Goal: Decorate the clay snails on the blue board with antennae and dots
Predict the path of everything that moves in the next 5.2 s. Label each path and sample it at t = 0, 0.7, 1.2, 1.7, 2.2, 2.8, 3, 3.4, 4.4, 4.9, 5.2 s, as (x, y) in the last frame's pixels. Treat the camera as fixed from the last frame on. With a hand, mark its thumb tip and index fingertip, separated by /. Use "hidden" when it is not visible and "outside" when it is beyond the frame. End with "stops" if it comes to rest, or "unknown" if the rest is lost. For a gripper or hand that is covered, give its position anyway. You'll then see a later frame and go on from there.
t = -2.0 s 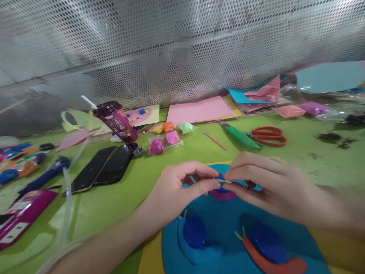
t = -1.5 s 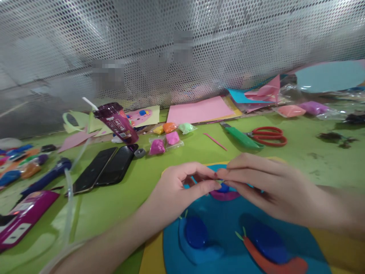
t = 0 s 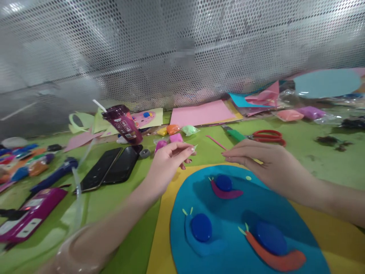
small light green clay lump: (194, 148) (193, 145) (190, 142) (191, 142) (192, 144) (199, 156) (200, 156) (200, 157) (198, 149) (201, 150) (202, 154)
left hand: (194, 148)/(194, 147) (191, 144)/(194, 145) (189, 142)/(191, 143) (189, 141)/(192, 142) (192, 145)/(194, 146) (200, 156)/(199, 158) (201, 156)/(199, 158) (200, 157)/(200, 157) (198, 149)/(199, 150) (202, 151)/(204, 151) (204, 154)/(204, 161)
right hand: (234, 154)/(224, 158) (191, 185)/(189, 187) (199, 184)/(185, 185) (203, 184)/(185, 181) (203, 187)/(183, 184) (211, 182)/(189, 177) (211, 184)/(191, 180) (211, 183)/(191, 178) (204, 160)/(195, 153) (209, 148)/(203, 153) (207, 152)/(207, 155)

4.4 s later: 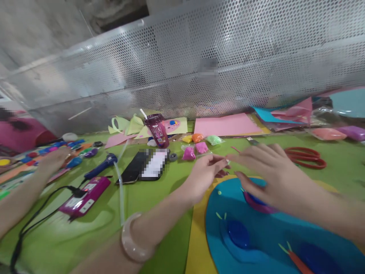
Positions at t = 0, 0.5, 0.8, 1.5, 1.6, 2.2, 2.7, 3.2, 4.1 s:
small light green clay lump: (228, 161) (233, 162) (234, 166) (235, 163) (234, 163) (233, 163) (231, 164) (231, 166) (231, 169)
left hand: (228, 160)/(228, 162) (235, 162)/(235, 162) (237, 165)/(235, 172) (236, 165)/(236, 167) (235, 165)/(234, 167) (233, 164)/(233, 168) (232, 165)/(231, 169) (232, 166)/(231, 172) (234, 167)/(232, 173)
right hand: (238, 171)/(228, 163) (242, 160)/(235, 165) (240, 164)/(238, 167) (241, 166)/(235, 165) (242, 165)/(236, 166) (239, 164)/(236, 164) (237, 168)/(233, 165) (238, 165)/(236, 167) (259, 172)/(234, 162)

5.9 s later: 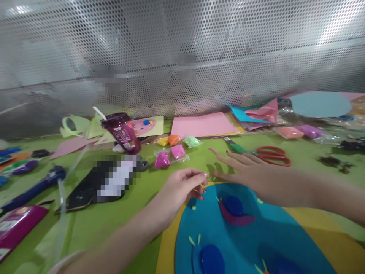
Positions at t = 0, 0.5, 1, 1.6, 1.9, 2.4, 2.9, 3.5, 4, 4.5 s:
thin light green clay strip: (214, 179) (214, 179) (214, 179) (214, 179) (214, 179) (214, 179) (214, 179) (222, 203) (232, 230) (230, 241)
right hand: (260, 179)/(216, 174) (249, 180)/(215, 176) (241, 180)/(210, 174) (232, 182)/(205, 175) (244, 180)/(205, 171) (242, 180)/(206, 177) (223, 173)/(211, 173) (214, 175)/(213, 176) (231, 218)/(236, 231) (236, 237)/(242, 248)

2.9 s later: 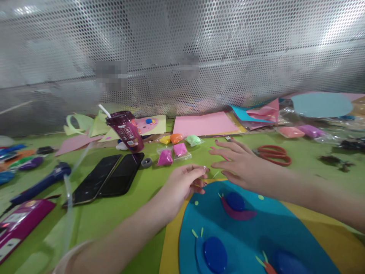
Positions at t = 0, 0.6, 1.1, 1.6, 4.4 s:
thin light green clay strip: (217, 173) (224, 195) (234, 225) (232, 236) (235, 239)
left hand: (206, 169)/(207, 173) (208, 168)/(207, 171) (208, 168)/(207, 171) (211, 172)/(211, 175) (207, 226)/(234, 232)
right hand: (224, 171)/(213, 171) (216, 172)/(215, 174) (233, 213)/(238, 226) (238, 231)/(243, 242) unknown

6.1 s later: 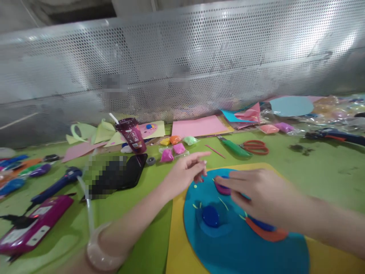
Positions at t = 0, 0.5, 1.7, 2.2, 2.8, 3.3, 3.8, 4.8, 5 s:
small light green clay lump: (205, 162) (213, 169) (216, 170) (212, 168) (207, 167) (209, 170) stops
left hand: (206, 162)/(212, 153) (215, 167)/(212, 150) (215, 168)/(213, 155) (214, 168)/(212, 155) (207, 165)/(207, 159) (210, 168)/(211, 163) (209, 169)/(212, 166) stops
right hand: (230, 187)/(217, 185) (215, 167)/(211, 171) (223, 166)/(219, 169) (219, 169)/(212, 168) (232, 141)/(236, 141) (228, 151)/(228, 154) (250, 161)/(229, 154) (259, 157)/(234, 153) (261, 163)/(234, 160)

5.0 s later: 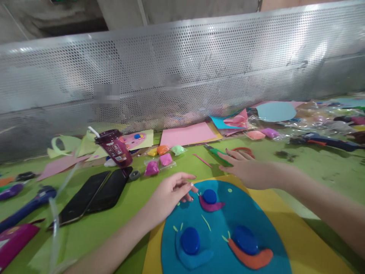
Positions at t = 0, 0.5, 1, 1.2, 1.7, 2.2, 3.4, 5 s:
pink clay modelling tool: (203, 161) (203, 161) (203, 161) (203, 161) (203, 161) (202, 158) (202, 165) (212, 168)
small light green clay lump: (192, 184) (192, 185) (192, 183) (192, 183) (193, 182) (190, 181) (187, 175) (187, 178)
left hand: (192, 183)/(196, 179) (193, 184)/(196, 180) (193, 183)/(196, 179) (193, 183)/(197, 179) (193, 182)/(196, 179) (189, 179)/(193, 176) (186, 177)/(189, 172) (187, 177)/(190, 175)
right hand: (246, 171)/(220, 168) (248, 164)/(222, 163) (223, 167)/(198, 161) (218, 173)/(196, 168) (209, 163)/(203, 159) (209, 158)/(209, 158) (215, 167)/(211, 169) (228, 165)/(225, 171)

